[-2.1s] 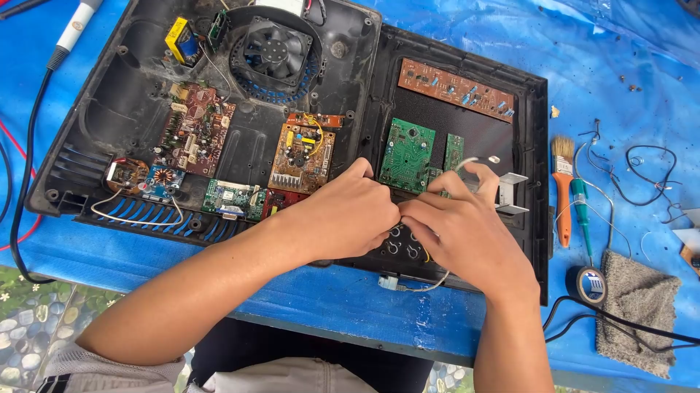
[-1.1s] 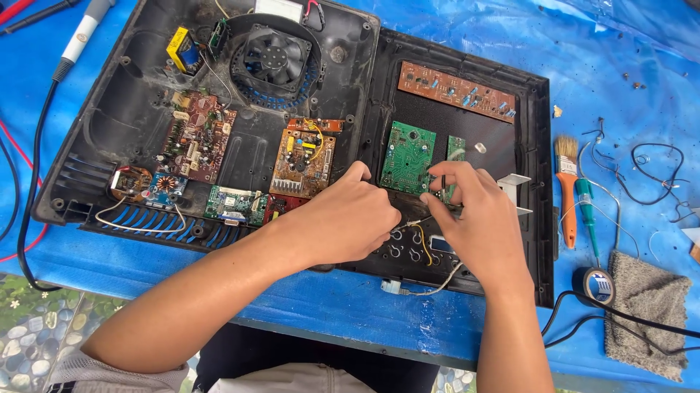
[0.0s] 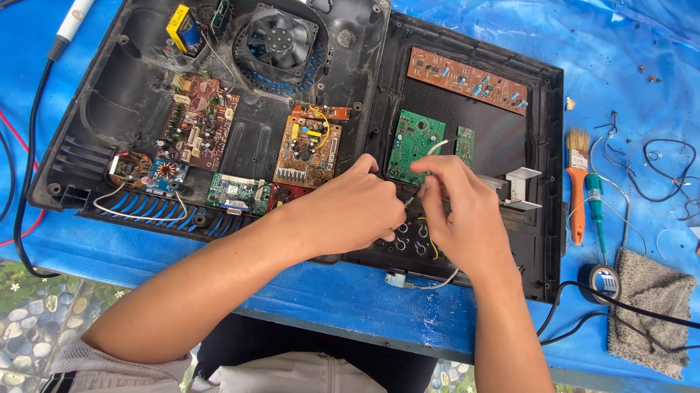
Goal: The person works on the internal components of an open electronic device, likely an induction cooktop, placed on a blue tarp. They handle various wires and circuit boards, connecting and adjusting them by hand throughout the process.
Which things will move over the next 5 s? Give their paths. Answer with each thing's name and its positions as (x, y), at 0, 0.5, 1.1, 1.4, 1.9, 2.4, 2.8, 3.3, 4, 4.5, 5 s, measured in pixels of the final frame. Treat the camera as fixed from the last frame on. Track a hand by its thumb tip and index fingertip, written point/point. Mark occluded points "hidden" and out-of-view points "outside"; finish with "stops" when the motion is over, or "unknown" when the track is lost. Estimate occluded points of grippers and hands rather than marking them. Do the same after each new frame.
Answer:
white wire with ring terminal and connector: (423, 183) (438, 191) (457, 192) (462, 195) (463, 202) (439, 204) (436, 203) (432, 204) (431, 203) (408, 202) (406, 195)
left hand: (390, 235)/(380, 231) (398, 236)/(380, 228) (390, 217)/(387, 211) (384, 211)/(392, 210) (386, 218)/(389, 211) (389, 220)/(396, 216) (392, 219)/(391, 224) (373, 210)/(376, 229) (378, 207)/(376, 224) (382, 215)/(375, 230) (385, 221)/(376, 231)
right hand: (434, 180)/(411, 166) (452, 177)/(430, 177) (476, 170)/(454, 164) (474, 175)/(457, 171) (454, 180)/(470, 226) (430, 198)/(465, 238) (423, 208)/(463, 242) (414, 254)/(422, 233) (403, 241)/(415, 238) (396, 237)/(411, 249) (415, 237)/(414, 245)

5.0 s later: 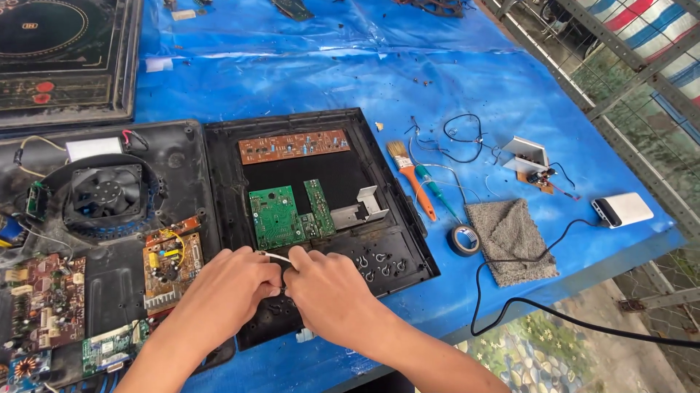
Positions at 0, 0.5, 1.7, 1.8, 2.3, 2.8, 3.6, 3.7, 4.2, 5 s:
white wire with ring terminal and connector: (279, 258) (288, 260) (295, 211) (299, 211) (299, 216) (300, 217) (302, 220) (299, 220) (295, 222) (292, 226)
left hand: (274, 287)/(269, 301) (272, 288)/(270, 297) (276, 245)/(263, 233) (276, 246)/(265, 237) (273, 253)/(276, 241) (271, 247)/(273, 241) (269, 244)/(269, 241) (269, 245)/(271, 242) (277, 254)/(272, 255) (274, 256)/(263, 268)
right hand: (304, 287)/(305, 294) (293, 296)/(308, 297) (291, 245)/(297, 250) (293, 247)/(297, 249) (293, 253)/(299, 257) (292, 253)/(302, 259) (282, 244)/(287, 254) (287, 241)/(289, 260) (287, 256)/(307, 266) (285, 262)/(307, 271)

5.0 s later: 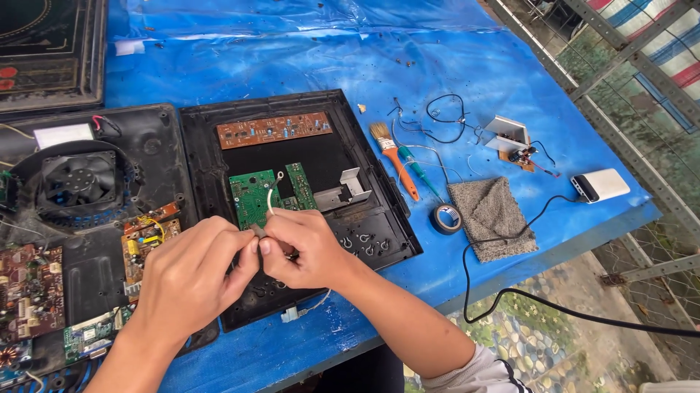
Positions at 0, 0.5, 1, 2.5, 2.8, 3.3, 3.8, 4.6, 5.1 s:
white wire with ring terminal and connector: (269, 205) (268, 209) (273, 206) (272, 206) (276, 206) (278, 207) (293, 195) (288, 200) (296, 197)
left hand: (251, 236)/(241, 248) (255, 241)/(256, 222) (255, 238)/(251, 224) (254, 238)/(251, 224) (257, 244)/(252, 230) (260, 249)/(262, 232) (258, 246)/(255, 225) (245, 226)/(247, 210) (249, 229)/(244, 213)
right hand: (262, 240)/(286, 250) (267, 245)/(292, 253) (271, 240)/(293, 249) (271, 241)/(292, 250) (273, 241)/(292, 252) (273, 243)/(288, 254) (276, 242)/(284, 243) (263, 239)/(268, 236) (262, 240)/(267, 231)

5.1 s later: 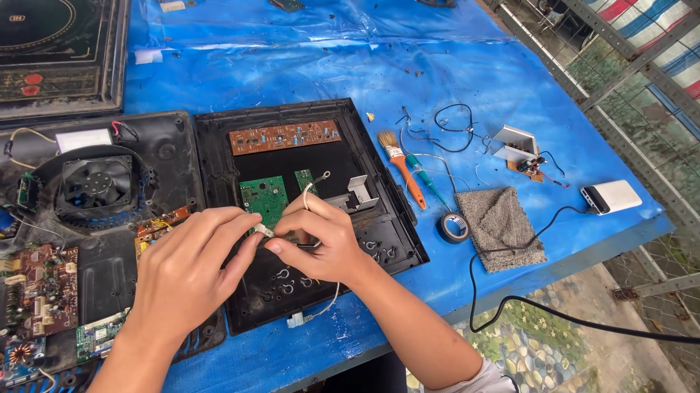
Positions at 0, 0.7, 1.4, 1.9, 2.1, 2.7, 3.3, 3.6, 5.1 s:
white wire with ring terminal and connector: (305, 203) (306, 223) (297, 242) (264, 160) (260, 165) (248, 166) (332, 181) (331, 161) (330, 154)
left hand: (258, 234)/(255, 218) (245, 226)/(239, 223) (224, 217)/(220, 215) (200, 218)/(207, 223) (193, 215)/(195, 224) (179, 208)/(178, 222) (190, 214)/(193, 206) stops
right hand: (271, 245)/(277, 236) (294, 234)/(274, 214) (304, 198)/(294, 176) (305, 190)/(293, 178) (298, 197)/(285, 188) (277, 216)/(267, 208) (316, 186)/(324, 189) (340, 170)/(337, 175) (344, 176)/(324, 187)

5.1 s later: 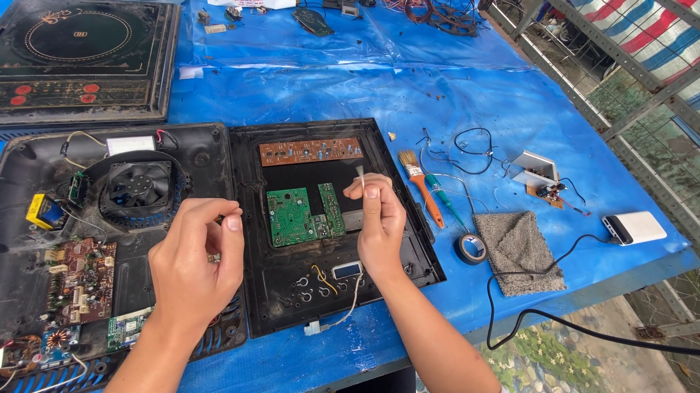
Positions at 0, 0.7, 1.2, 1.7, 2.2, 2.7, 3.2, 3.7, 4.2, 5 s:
white wire with ring terminal and connector: (359, 168) (346, 144) (332, 168) (319, 242) (353, 169) (280, 196) (220, 200) (226, 194) (268, 216) (493, 150)
left hand: (230, 217)/(233, 210) (230, 218)/(232, 211) (231, 218)/(234, 211) (229, 218)/(230, 211) (228, 221)/(237, 213) (228, 226)/(234, 213) (284, 251)/(261, 200) (271, 234)/(236, 171) (289, 295)/(281, 210) (294, 294)/(298, 248)
right hand: (370, 189)/(351, 199) (391, 179)/(379, 182) (347, 190)/(337, 181) (373, 198)/(360, 189) (395, 184)/(373, 227) (368, 185)/(364, 187) (330, 212)/(326, 216) (293, 241)/(283, 239) (285, 226)/(276, 226) (495, 156)/(479, 166)

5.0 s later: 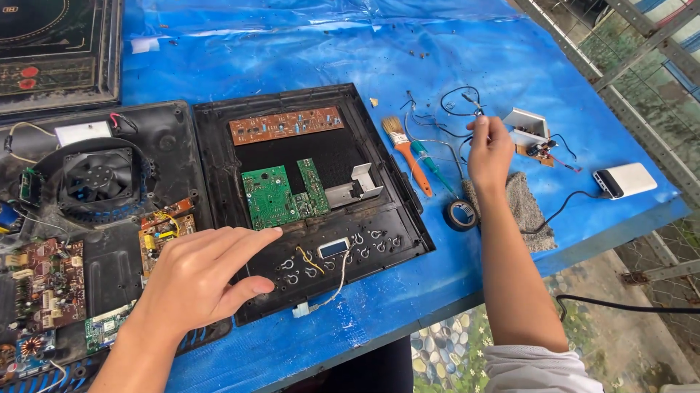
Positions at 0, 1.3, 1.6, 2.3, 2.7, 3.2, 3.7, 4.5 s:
white wire with ring terminal and connector: (479, 112) (440, 146) stops
thin white wire: (437, 142) (437, 142) (437, 142) (430, 170) (433, 149) (411, 123) (324, 159) (273, 192)
left hand: (274, 283)/(275, 234) (275, 282)/(274, 238) (274, 281)/(272, 238) (277, 280)/(274, 239) (275, 279)/(272, 240) (275, 280)/(272, 241) (236, 228)/(236, 206) (208, 204)/(213, 204)
right hand: (483, 118)/(467, 131) (455, 145)/(454, 146) (444, 140)/(449, 144) (444, 171)/(437, 170) (456, 143)/(455, 144) (426, 140)/(427, 145) (355, 166)/(353, 165) (325, 193)/(338, 210)

